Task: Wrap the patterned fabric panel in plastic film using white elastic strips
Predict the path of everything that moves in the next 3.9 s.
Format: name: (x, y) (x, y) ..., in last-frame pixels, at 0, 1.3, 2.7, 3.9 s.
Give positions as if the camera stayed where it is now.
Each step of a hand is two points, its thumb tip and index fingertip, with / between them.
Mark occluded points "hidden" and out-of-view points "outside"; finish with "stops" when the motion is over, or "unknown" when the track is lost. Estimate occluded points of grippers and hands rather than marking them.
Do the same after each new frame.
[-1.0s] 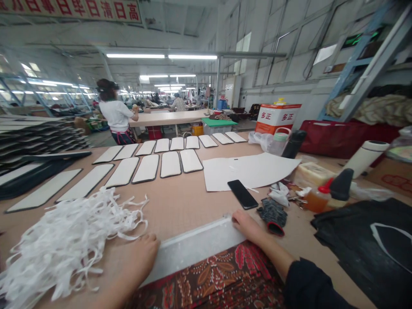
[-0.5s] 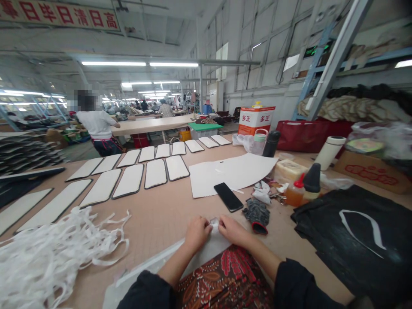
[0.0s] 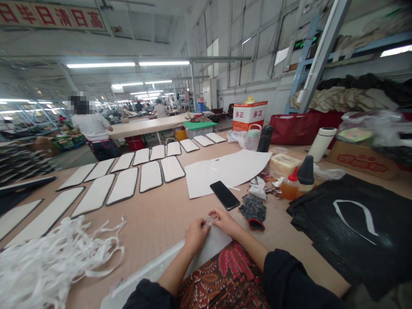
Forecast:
red patterned fabric panel with white edge: (209, 270) (212, 273) (210, 276) (183, 302)
left hand: (208, 226)/(207, 226) (208, 231)/(211, 227) (203, 232)/(204, 233) (165, 260)/(167, 264)
right hand: (214, 223)/(209, 215) (213, 220)/(211, 219) (213, 224)/(207, 224) (181, 251)/(179, 255)

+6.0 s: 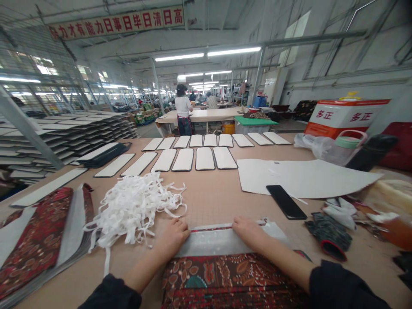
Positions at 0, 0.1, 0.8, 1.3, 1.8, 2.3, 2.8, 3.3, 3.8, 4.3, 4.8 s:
left hand: (189, 235)/(190, 237) (188, 236)/(190, 237) (178, 237)/(181, 234) (181, 234)/(177, 235) (178, 233)/(177, 237) (176, 227)/(181, 229) (180, 231)/(177, 225) (181, 234)/(181, 235) (180, 236)/(185, 229) stops
right hand: (237, 228)/(234, 233) (215, 231)/(211, 234) (186, 238)/(186, 239) (192, 239)/(190, 238) (195, 240)/(191, 240) (193, 238)/(191, 235) (188, 228)/(184, 227) (187, 226)/(182, 226) (185, 225)/(182, 228) (187, 226)/(182, 228) (184, 223)/(182, 226)

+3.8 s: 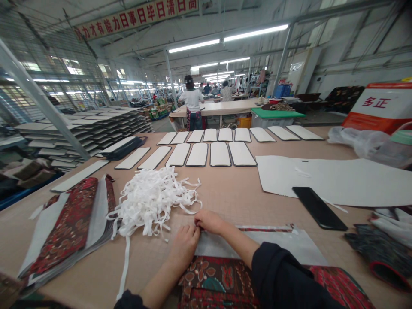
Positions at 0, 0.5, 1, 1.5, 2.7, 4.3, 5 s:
red patterned fabric panel with white edge: (237, 270) (239, 270) (238, 270) (239, 271) outside hidden hidden
left hand: (195, 235)/(200, 228) (194, 233)/(199, 229) (194, 233)/(199, 227) (195, 233)/(201, 229) (217, 294)/(227, 294) (198, 229)/(200, 223) (203, 209)/(206, 189)
right hand: (199, 223)/(196, 226) (202, 225)/(197, 226) (198, 222)/(197, 225) (202, 222)/(198, 222) (303, 271)/(294, 266) unknown

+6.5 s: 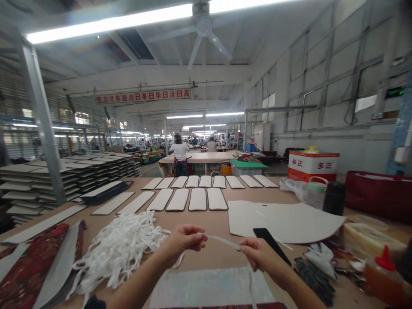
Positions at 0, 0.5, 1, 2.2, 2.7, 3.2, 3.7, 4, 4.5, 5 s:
white elastic strip: (222, 240) (207, 244) (192, 270) (190, 270) (199, 268) (212, 265) (225, 262) (227, 262) (226, 262) (217, 260)
left hand: (204, 237)/(203, 231) (184, 233)/(183, 236) (169, 262)/(167, 268) (166, 271)/(167, 271) (175, 279)/(187, 267) (205, 274)/(209, 271) (209, 269)/(216, 266) (211, 269)/(221, 264) (213, 271)/(223, 266) (206, 271)/(213, 268)
right hand: (239, 245)/(239, 252) (230, 252)/(233, 258) (214, 267)/(215, 275) (212, 265)/(215, 272) (213, 264)/(215, 270) (225, 266)/(227, 269) (252, 263)/(251, 271) (252, 263)/(253, 270) (253, 264)/(254, 270) (234, 270)/(227, 271)

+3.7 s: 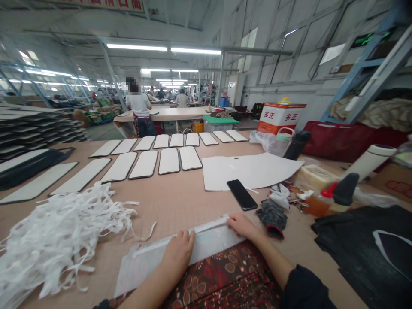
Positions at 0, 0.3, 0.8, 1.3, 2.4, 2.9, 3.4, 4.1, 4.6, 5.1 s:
red patterned fabric panel with white edge: (206, 266) (206, 266) (206, 266) (206, 266) (232, 255) (239, 251) (236, 252) (233, 256) (231, 265) (216, 281)
white elastic strip: (203, 228) (204, 227) (203, 227) (194, 231) (183, 232) (186, 230) (184, 229) (182, 232) (178, 234) hidden
left hand: (185, 243)/(193, 235) (187, 242)/(198, 231) (190, 243)/(200, 233) (181, 247)/(189, 239) (225, 219)/(223, 221) (226, 222)/(227, 221) (225, 225)/(228, 218) (222, 221)/(225, 219) (217, 228)/(218, 228) (173, 244)/(179, 244)
right hand: (230, 222)/(228, 228) (229, 221)/(229, 225) (230, 222)/(230, 225) (213, 237)/(206, 237) (234, 218)/(230, 209) (231, 215)/(229, 217) (228, 214)/(228, 214) (230, 213)/(225, 213) (228, 225)/(223, 226) (230, 228)/(225, 229)

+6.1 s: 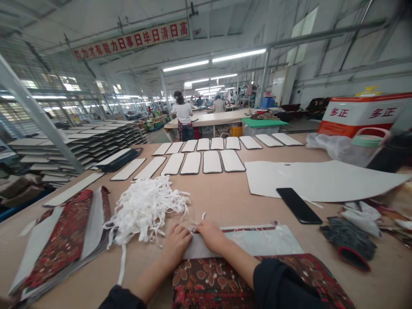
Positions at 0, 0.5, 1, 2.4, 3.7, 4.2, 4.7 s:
red patterned fabric panel with white edge: (229, 268) (228, 269) (226, 268) (227, 268) (270, 247) (262, 274) (269, 278)
red patterned fabric panel with white edge: hidden hidden hidden hidden hidden (229, 239) (249, 242)
left hand: (191, 238)/(194, 238) (191, 239)/(193, 241) (188, 239)/(191, 240) (187, 237)/(191, 234) (198, 231)/(205, 232) (221, 270)/(217, 273) (246, 234)/(247, 232)
right hand: (202, 231)/(199, 234) (197, 237)/(196, 236) (200, 230)/(198, 230) (190, 226)/(188, 229) (226, 233)/(225, 233) (273, 241)/(265, 240) (263, 236)/(258, 231)

